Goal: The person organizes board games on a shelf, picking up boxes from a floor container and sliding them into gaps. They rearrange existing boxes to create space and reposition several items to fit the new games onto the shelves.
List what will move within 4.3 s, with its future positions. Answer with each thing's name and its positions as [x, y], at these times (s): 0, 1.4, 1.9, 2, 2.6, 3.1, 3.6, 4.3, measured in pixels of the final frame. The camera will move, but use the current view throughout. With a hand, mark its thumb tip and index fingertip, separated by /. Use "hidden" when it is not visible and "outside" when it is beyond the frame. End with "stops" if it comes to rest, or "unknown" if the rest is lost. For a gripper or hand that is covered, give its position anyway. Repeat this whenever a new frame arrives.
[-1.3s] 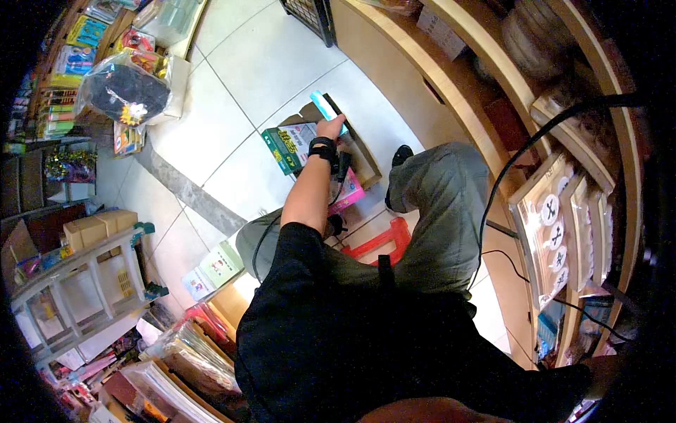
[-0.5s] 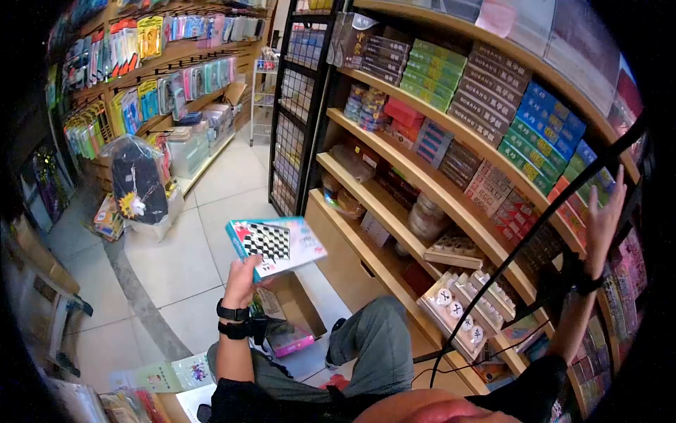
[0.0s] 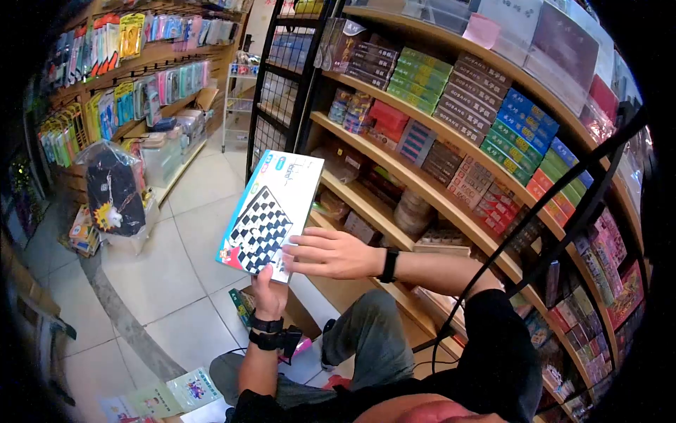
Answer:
teal and white chess game box: [270, 215] [347, 44] [352, 30] [356, 31] [359, 34] [374, 42] stops
left hand: [272, 263]/[267, 237] [252, 269]/[254, 249] [259, 265]/[259, 248] stops
right hand: [312, 262]/[291, 260] [364, 61]/[347, 40] [373, 38]/[368, 23] [376, 40]/[372, 25] [386, 43]/[370, 30] [395, 57]/[385, 40] [391, 61]/[385, 40] [403, 49]/[406, 32]

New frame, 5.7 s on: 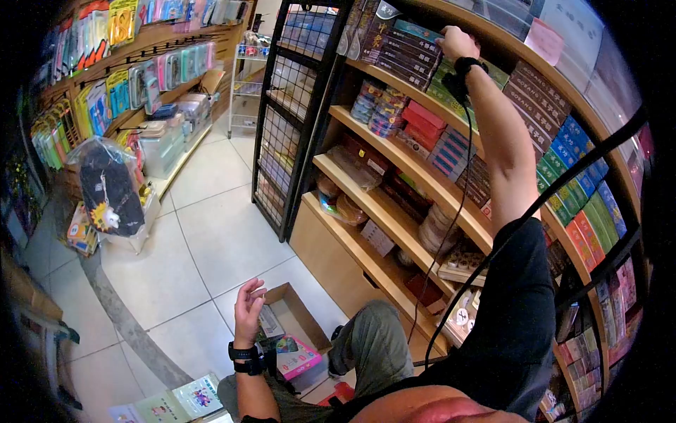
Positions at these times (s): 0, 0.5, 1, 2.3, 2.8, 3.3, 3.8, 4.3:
pink and white Chinese checkers box: [295, 356] [295, 356] [295, 356] [289, 333] [301, 262] [282, 291] [302, 293] [305, 312]
left hand: [261, 296]/[256, 278] [267, 296]/[262, 279] [192, 291]/[185, 283] [191, 293]/[188, 288] [219, 292]/[213, 279] [229, 293]/[234, 277] [246, 310]/[212, 276] [245, 322]/[221, 285]
right hand: [434, 35]/[448, 33] [451, 41]/[455, 32] [278, 252]/[270, 241] [318, 327]/[315, 322] [372, 287]/[374, 258] [351, 303]/[350, 280] [353, 292]/[352, 282] [368, 264]/[352, 257]

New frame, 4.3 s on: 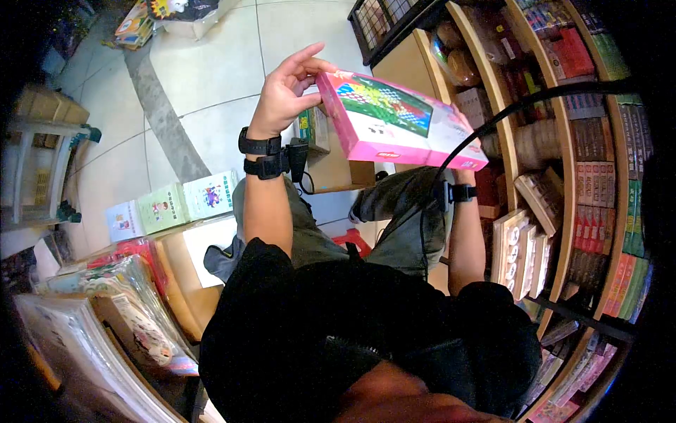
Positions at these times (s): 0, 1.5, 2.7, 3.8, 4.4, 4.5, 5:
pink and white Chinese checkers box: [399, 121] [368, 89] hidden hidden hidden hidden hidden
left hand: [330, 96]/[320, 41] [292, 56]/[297, 44] [191, 138]/[201, 151] outside [237, 85]/[242, 93] [241, 74]/[247, 83] unknown
right hand: [468, 122]/[453, 106] [421, 96]/[423, 78] unknown

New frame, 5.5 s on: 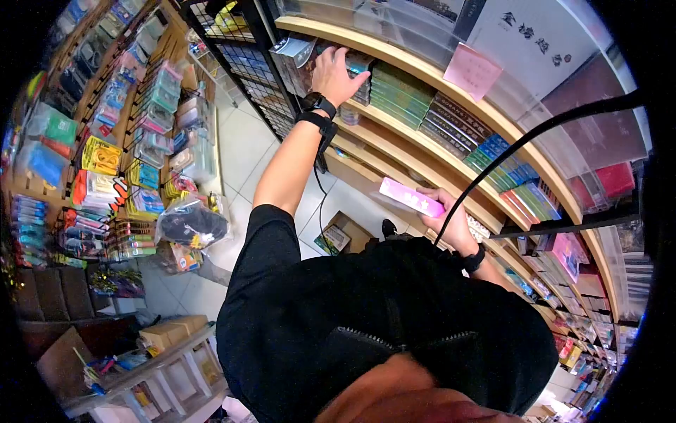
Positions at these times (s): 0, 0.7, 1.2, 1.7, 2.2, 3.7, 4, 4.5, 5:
teal and white chess game box: [358, 63] [356, 63] [344, 63] [340, 65] [334, 70] [284, 222] [337, 200] [349, 207] [335, 206]
pink and white Chinese checkers box: [412, 200] [407, 199] [406, 196] [409, 192] [403, 192] [320, 179] [319, 206] [329, 213] [325, 206]
left hand: [366, 69]/[344, 47] [368, 70]/[363, 66] [367, 68]/[361, 69] [363, 81]/[358, 83] [341, 65]/[344, 70] [223, 201]/[240, 193] [255, 162]/[274, 158] [270, 176]/[290, 169] [254, 157]/[283, 148]
right hand: [423, 210]/[424, 196] [418, 208]/[419, 196] [417, 205]/[416, 192] [419, 200]/[418, 186] [413, 199]/[412, 186] [369, 198]/[365, 194] [375, 230]/[376, 227] [378, 257]/[361, 218] [368, 226]/[351, 209]

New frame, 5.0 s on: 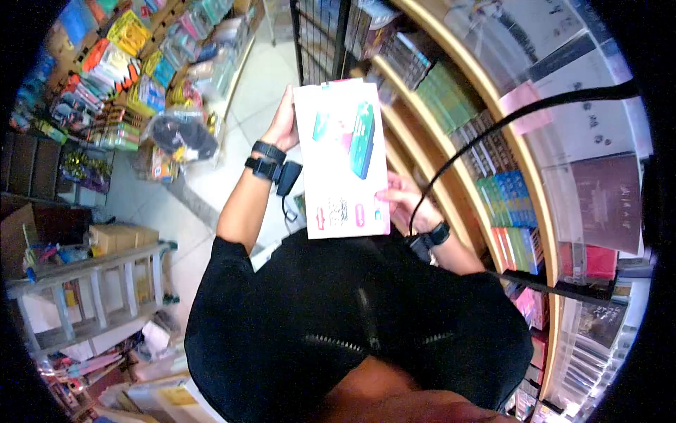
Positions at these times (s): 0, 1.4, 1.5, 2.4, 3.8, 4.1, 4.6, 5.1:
teal and white chess game box: [346, 164] [375, 89] [377, 88] [383, 73] [401, 41] [407, 41] stops
pink and white Chinese checkers box: [342, 158] [376, 70] [377, 70] [384, 53] [413, 34] stops
left hand: [292, 83]/[322, 88] [324, 87]/[338, 81] [325, 87]/[339, 81] [337, 50]/[334, 43] [430, 57]/[403, 37] [431, 57]/[409, 36] [431, 59]/[410, 41] [423, 72]/[413, 56]
right hand: [380, 192]/[366, 170] [367, 97]/[378, 86] [366, 98]/[380, 87] [397, 68]/[380, 75] [466, 177]/[459, 176] [462, 178]/[458, 177] [456, 182]/[453, 180] [441, 105]/[446, 85]

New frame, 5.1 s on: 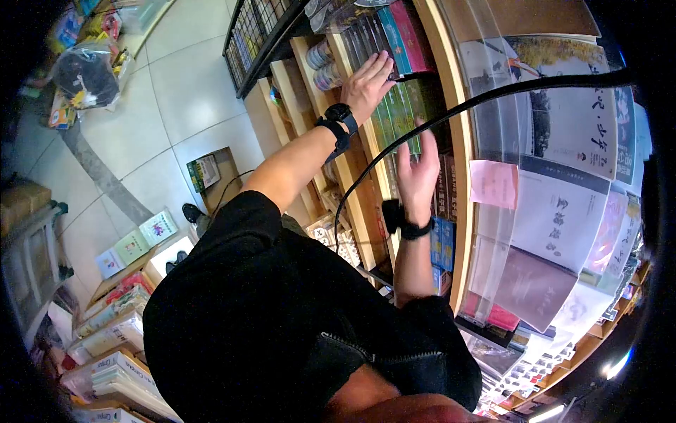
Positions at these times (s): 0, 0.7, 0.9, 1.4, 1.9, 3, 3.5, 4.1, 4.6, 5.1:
left hand: [391, 80]/[390, 58] [399, 78]/[398, 54] [398, 78]/[398, 57] [394, 79]/[398, 61] [397, 78]/[399, 47] [397, 78]/[387, 45] [393, 66]/[379, 38] [390, 66]/[378, 37] [396, 72]/[387, 41] [243, 99]/[240, 90]
right hand: [404, 138]/[421, 119] [398, 110]/[427, 101] [410, 107]/[436, 99] [410, 73]/[427, 78] [415, 69]/[427, 75] [404, 68]/[422, 81] [405, 68]/[421, 78] [403, 68]/[418, 79] [399, 69]/[433, 69] [410, 64]/[433, 77]

